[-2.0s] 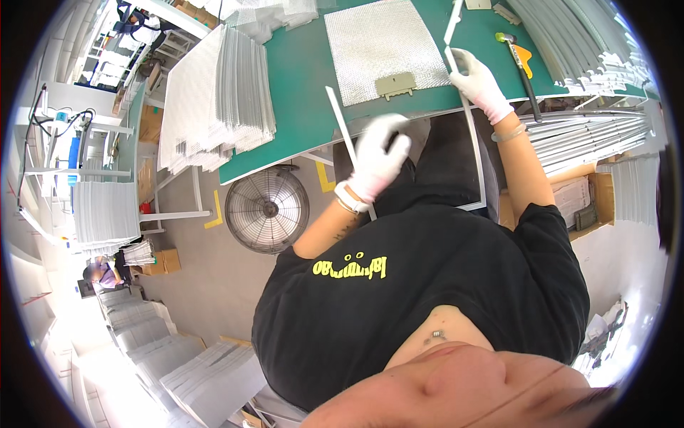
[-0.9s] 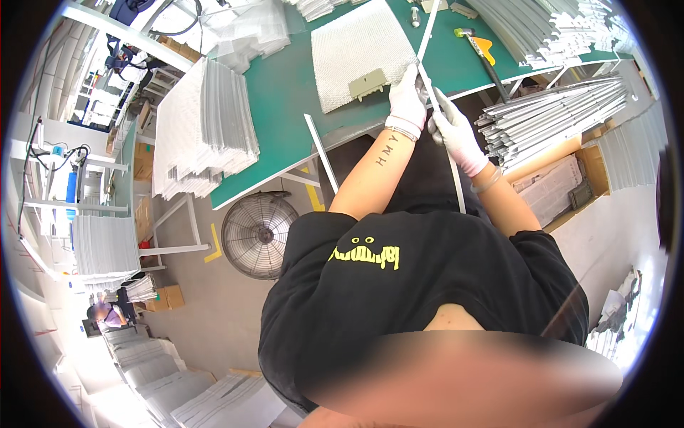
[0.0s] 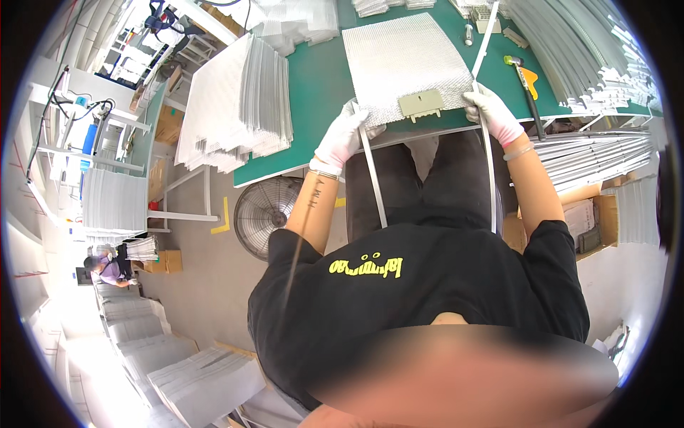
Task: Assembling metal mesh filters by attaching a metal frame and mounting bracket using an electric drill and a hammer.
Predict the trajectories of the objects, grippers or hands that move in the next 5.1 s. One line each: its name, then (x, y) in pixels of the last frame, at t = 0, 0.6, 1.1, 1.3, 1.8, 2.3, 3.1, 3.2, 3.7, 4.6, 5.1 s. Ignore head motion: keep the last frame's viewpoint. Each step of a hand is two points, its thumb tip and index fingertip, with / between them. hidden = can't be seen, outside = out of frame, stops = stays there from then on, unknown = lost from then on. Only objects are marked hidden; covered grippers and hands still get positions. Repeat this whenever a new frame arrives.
metal filter frame: (489, 166) (488, 165) (389, 112) (392, 103) (393, 107) (376, 84) (371, 47) (364, 52) (459, 112) (401, 48) (374, 34)
layered mesh panel with bracket: (406, 66) (384, 46) outside outside (358, 12) (361, 25) (370, 50) (364, 65) (402, 159) (383, 79) (373, 43)
left hand: (362, 107)/(366, 95) (336, 131)/(336, 117) (265, 45)/(263, 45) (296, 36)/(289, 29) (338, 91)/(333, 81) (298, 47)/(286, 66) (282, 72)/(286, 67) (281, 112)/(296, 115) (406, 137)/(415, 119) (282, 102)/(333, 91) (306, 60)/(300, 62)
right hand: (463, 94)/(464, 92) (466, 98)/(456, 82) outside outside (436, 66)/(429, 50) outside (447, 3)/(441, 2) (466, 37)/(470, 50) (491, 175)/(513, 167) (480, 66)/(479, 78) (454, 13)/outside

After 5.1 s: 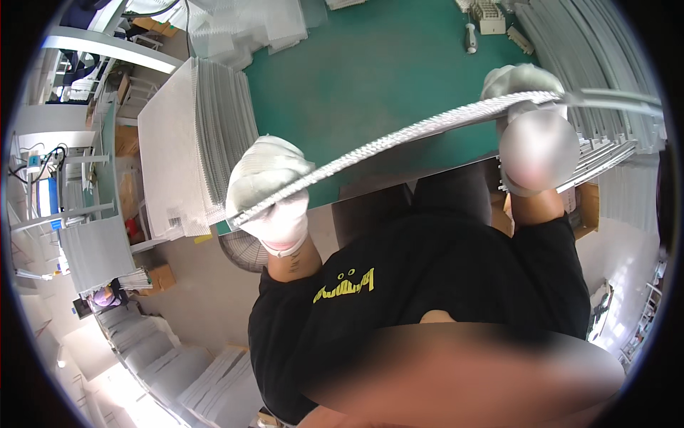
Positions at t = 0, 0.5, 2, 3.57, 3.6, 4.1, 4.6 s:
metal filter frame: (411, 144) (381, 15) (310, 64) (366, 46) stops
layered mesh panel with bracket: (401, 139) (386, 106) (357, 127) (365, 80) (366, 77) (368, 73) (369, 81)
hammer with yellow-green tip: (531, 109) (531, 109) (531, 109) (506, 110) (508, 108) (551, 106) hidden
left hand: (310, 189)/(294, 170) (286, 127)/(279, 113) (266, 91)/(224, 86) (488, 58)/(496, 46) (488, 58)/(493, 48) (498, 73)/(497, 43) (500, 62)/(491, 16)
right hand: (520, 109)/(529, 58) (514, 60)/(485, 4) (416, 59)/(332, 45) (523, 140)/(532, 110) (515, 140)/(525, 107) (536, 125)/(552, 94) unknown

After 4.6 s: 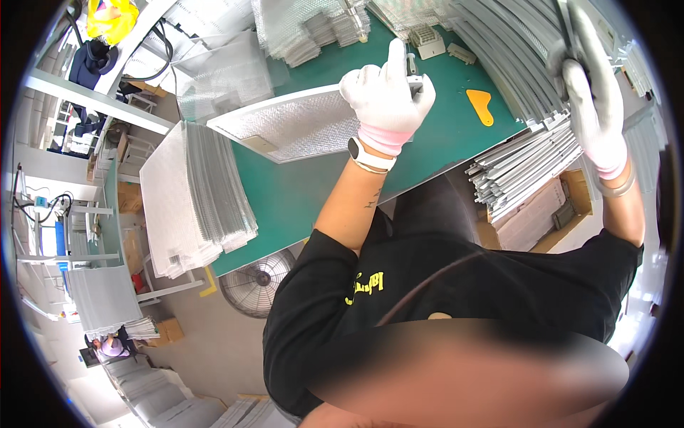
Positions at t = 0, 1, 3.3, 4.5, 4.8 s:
metal filter frame: (305, 94) (301, 96) (293, 83) (293, 83) (325, 165)
layered mesh panel with bracket: (310, 123) (306, 117) (303, 108) (305, 112) (325, 165)
hammer with yellow-green tip: (565, 27) (446, 119) (457, 104) stops
electric drill with screw feeder: hidden hidden (363, 23) (379, 16) (366, 30)
left hand: (421, 78)/(397, 40) (400, 90)/(399, 79) (413, 76)/(410, 71) (421, 85)/(412, 75) (383, 220)/(369, 222)
right hand: (567, 71)/(557, 15) (437, 157)/(453, 118) unknown

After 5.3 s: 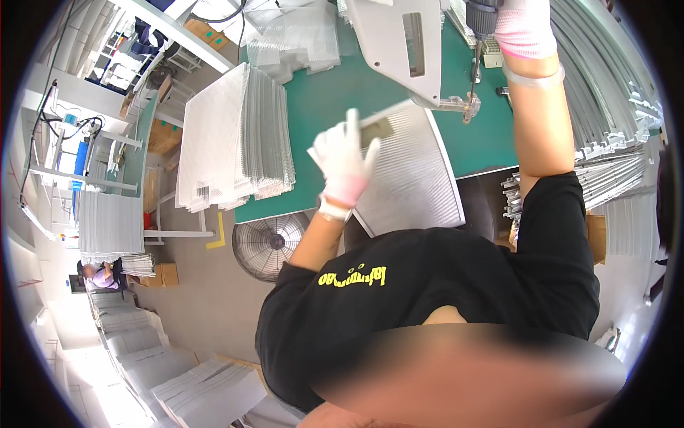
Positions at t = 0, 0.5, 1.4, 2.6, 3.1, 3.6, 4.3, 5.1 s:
metal filter frame: (404, 171) (450, 181) (477, 208) (412, 168) (412, 174) (413, 184) (380, 141) hidden
layered mesh panel with bracket: (404, 171) (455, 198) (473, 216) (412, 168) (412, 174) (413, 184) (380, 141) hidden
hammer with yellow-green tip: (507, 98) (507, 98) (507, 98) (507, 98) (516, 109) (373, 114) (493, 95) (504, 103)
electric drill with screw feeder: (454, 32) (434, 67) (414, 107) hidden hidden hidden outside outside
left hand: (378, 149)/(360, 122) (433, 188)/(421, 173) (445, 206)/(445, 183) (388, 101)/(376, 83) (366, 237)/(367, 233) (379, 245)/(381, 239) (319, 214)/(317, 201) (230, 192)/(218, 168)
right hand: outside outside (457, 68)/(384, 58) unknown

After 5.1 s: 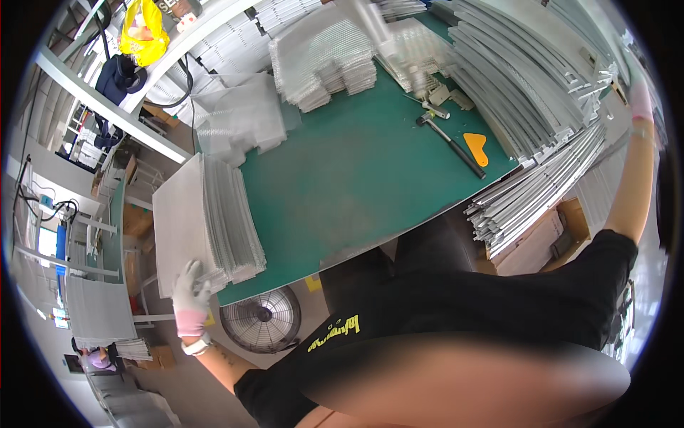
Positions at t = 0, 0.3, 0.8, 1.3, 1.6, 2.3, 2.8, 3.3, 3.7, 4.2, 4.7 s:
fine notched mesh sheet: (180, 223) (121, 232) (369, 185) (357, 181) (359, 184) (359, 184) (359, 184) hidden hidden hidden hidden
coarse notched mesh sheet: (321, 48) (321, 48) (321, 48) (310, 52) (307, 49) (329, 56) (330, 163) (352, 181) stops
left hand: (207, 284)/(191, 262) (150, 309)/(135, 290) (410, 248)/(405, 217) (350, 196)/(325, 175) (294, 74)/(279, 77) (263, 113)/(256, 97) (321, 242)/(313, 235) (333, 225)/(306, 208) (337, 227)/(320, 211) (337, 226)/(322, 211) (275, 138)/(248, 129)
right hand: (623, 50)/(615, 47) (581, 49)/(587, 37) (379, 78)/(378, 66) (353, 41)/(360, 31) (356, 36)/(366, 31) (401, 56)/(392, 27) (429, 198)/(431, 167) (417, 203)/(412, 189) (414, 205)/(411, 188) (417, 206)/(415, 190) (456, 191)/(455, 181)

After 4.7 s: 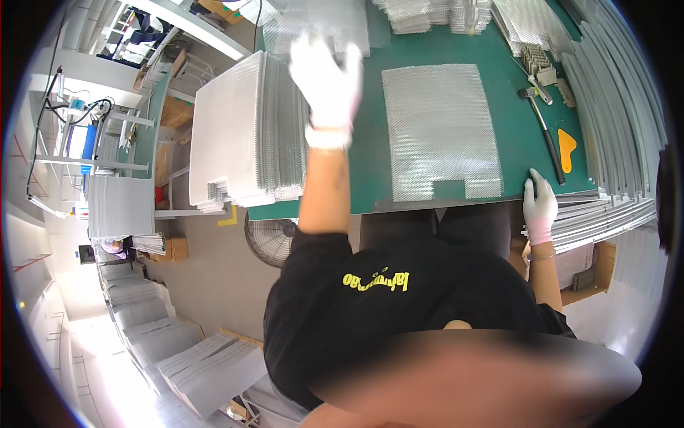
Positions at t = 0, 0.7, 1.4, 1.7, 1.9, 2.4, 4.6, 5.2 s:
thin notched mesh sheet: (326, 21) (311, 20) (322, 22) (315, 46) (343, 62) (437, 130) stops
left hand: (359, 52)/(328, 34) (277, 2)/(264, 5) outside outside (281, 6)/(246, 3) (410, 170)/(383, 138) (274, 22)/(266, 29) outside
right hand: (531, 182)/(534, 171) (525, 172)/(528, 162) (457, 166)/(455, 133) (451, 168)/(446, 135) (472, 151)/(475, 120) (496, 152)/(512, 119) (456, 16)/outside outside

